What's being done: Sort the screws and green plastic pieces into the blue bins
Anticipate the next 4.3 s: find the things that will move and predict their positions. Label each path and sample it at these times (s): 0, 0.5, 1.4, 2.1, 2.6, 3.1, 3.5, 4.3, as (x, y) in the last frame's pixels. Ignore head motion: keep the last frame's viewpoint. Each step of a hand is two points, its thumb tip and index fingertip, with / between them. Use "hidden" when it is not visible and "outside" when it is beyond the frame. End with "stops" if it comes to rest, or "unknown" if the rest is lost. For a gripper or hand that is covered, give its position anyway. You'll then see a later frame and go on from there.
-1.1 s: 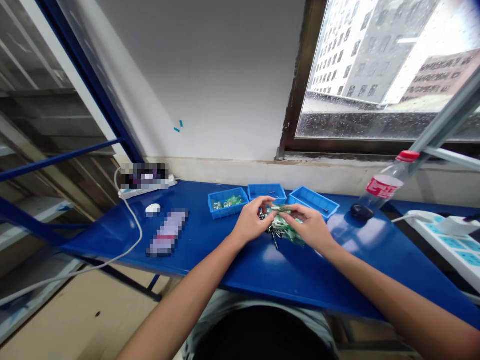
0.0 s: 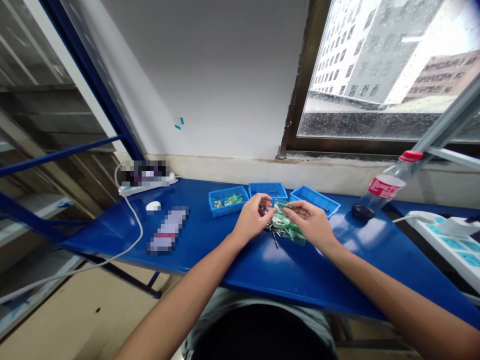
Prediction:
small green plastic board: (278, 204) (275, 205) (277, 203) (277, 203) (280, 202) (276, 205) (249, 187) hidden
left hand: (276, 210)/(273, 201) (277, 210)/(278, 206) (274, 208)/(275, 204) (275, 206)/(273, 199) (271, 211)/(278, 209) (273, 208)/(274, 205) (247, 188)/(244, 183) (260, 200)/(264, 202)
right hand: (285, 211)/(287, 209) (285, 212)/(287, 203) (285, 211)/(289, 200) (285, 211)/(287, 206) (292, 208)/(288, 211) (289, 211)/(285, 214) (289, 212)/(284, 215) (264, 240)/(250, 232)

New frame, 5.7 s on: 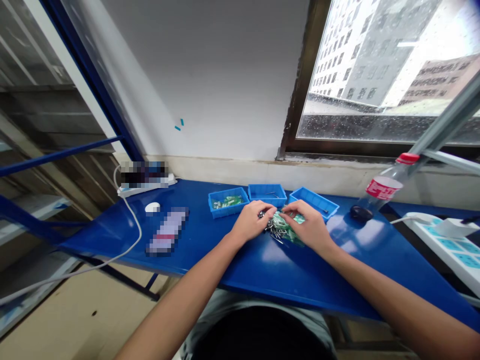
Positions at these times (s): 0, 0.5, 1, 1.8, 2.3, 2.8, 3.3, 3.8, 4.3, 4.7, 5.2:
metal screw: (279, 211) (277, 213) (276, 211) (279, 210) (277, 212) (278, 210) (276, 207) (267, 201) (264, 197) (265, 197) (268, 197)
left hand: (276, 211)/(278, 213) (277, 215)/(282, 213) (277, 214)/(278, 208) (279, 214)/(280, 209) (276, 217)/(279, 214) (277, 213)/(278, 213) (275, 210)/(278, 208) (267, 195)/(267, 197) (264, 193)/(265, 198) (268, 197)/(263, 198) (267, 196)/(271, 198)

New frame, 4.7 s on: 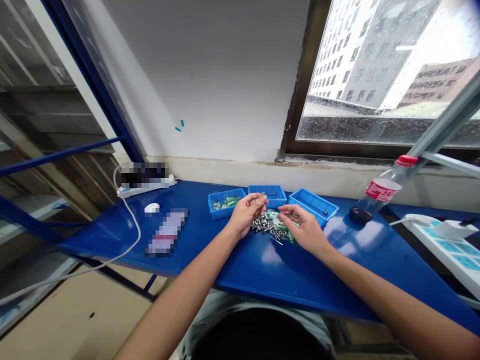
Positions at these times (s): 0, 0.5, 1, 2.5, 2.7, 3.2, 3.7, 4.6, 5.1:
metal screw: (265, 198) (268, 198) (267, 201) (282, 210) (281, 211) (279, 209) (283, 206) (306, 198) (315, 205)
left hand: (268, 198)/(263, 199) (267, 197)/(270, 199) (270, 200)/(269, 203) (282, 216)/(283, 215) (283, 217)/(285, 216) (282, 214)/(283, 215) (278, 211)/(274, 206) (275, 218)/(276, 213) (274, 223)/(276, 218)
right hand: (281, 216)/(279, 211) (281, 217)/(279, 212) (281, 217)/(279, 211) (283, 212)/(283, 208) (282, 214)/(282, 211) (284, 214)/(286, 197) (283, 214)/(284, 200) (308, 201)/(304, 200) (282, 230)/(278, 221)

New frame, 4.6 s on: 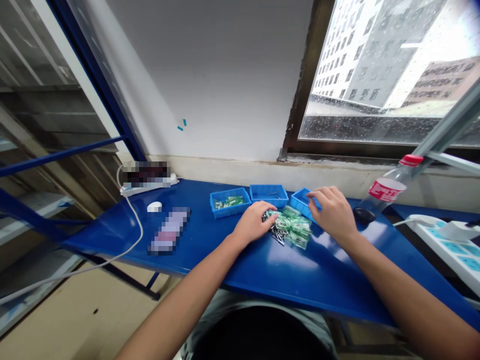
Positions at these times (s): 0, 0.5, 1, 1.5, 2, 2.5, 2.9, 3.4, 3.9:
metal screw: (309, 197) (318, 205) (327, 213) stops
small green plastic board: hidden hidden hidden (283, 211) (278, 207) (279, 212) (278, 208) (280, 206) (271, 205)
left hand: (277, 217)/(278, 212) (276, 222)/(278, 218) (274, 222)/(278, 216) (282, 220)/(281, 203) (282, 218)/(281, 201) (280, 217)/(285, 212) (282, 215)/(281, 203) stops
right hand: (310, 201)/(306, 199) (284, 229)/(281, 221) unknown

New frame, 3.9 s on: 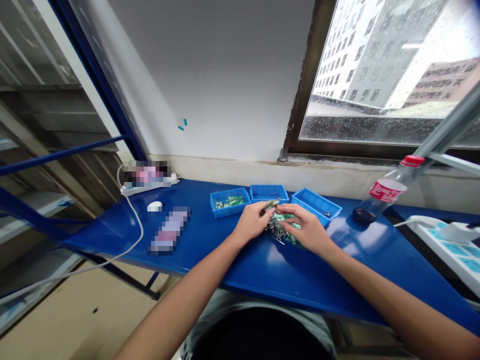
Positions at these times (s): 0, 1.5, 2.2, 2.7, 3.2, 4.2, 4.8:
left hand: (277, 212)/(279, 206) (281, 216)/(280, 204) (280, 216)/(281, 206) (281, 217)/(280, 203) (280, 215)/(277, 203) (250, 199)/(259, 191) (252, 201)/(247, 199)
right hand: (281, 222)/(278, 212) (286, 214)/(288, 203) (282, 222)/(281, 210) (284, 215)/(285, 213) (284, 217)/(286, 213) (283, 219)/(281, 217) (275, 238)/(267, 237)

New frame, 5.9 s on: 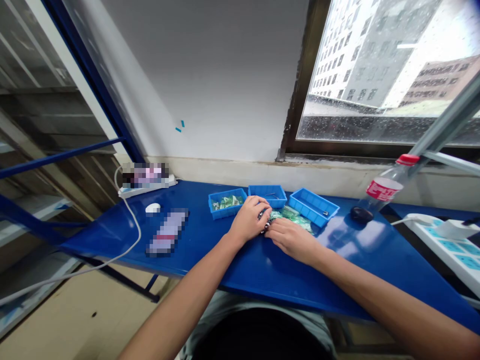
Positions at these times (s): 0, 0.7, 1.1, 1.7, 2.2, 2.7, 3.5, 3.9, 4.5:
metal screw: hidden (279, 213) (279, 214) (278, 214) (278, 214) (279, 213) (278, 211) (273, 204) (275, 210)
left hand: (270, 210)/(274, 212) (279, 220)/(283, 215) (276, 217)/(282, 212) (278, 217)/(282, 216) (275, 218)/(279, 215) (279, 218)/(281, 217) (277, 216)/(278, 207) (273, 208)/(271, 200) (276, 218)/(278, 208)
right hand: (271, 237)/(264, 241) (283, 216)/(280, 215) (282, 217)/(282, 216) (282, 219)/(279, 216) (279, 219)/(281, 217) (281, 219)/(279, 216) (281, 216)/(285, 209) (280, 217)/(281, 206) (280, 218)/(278, 213)

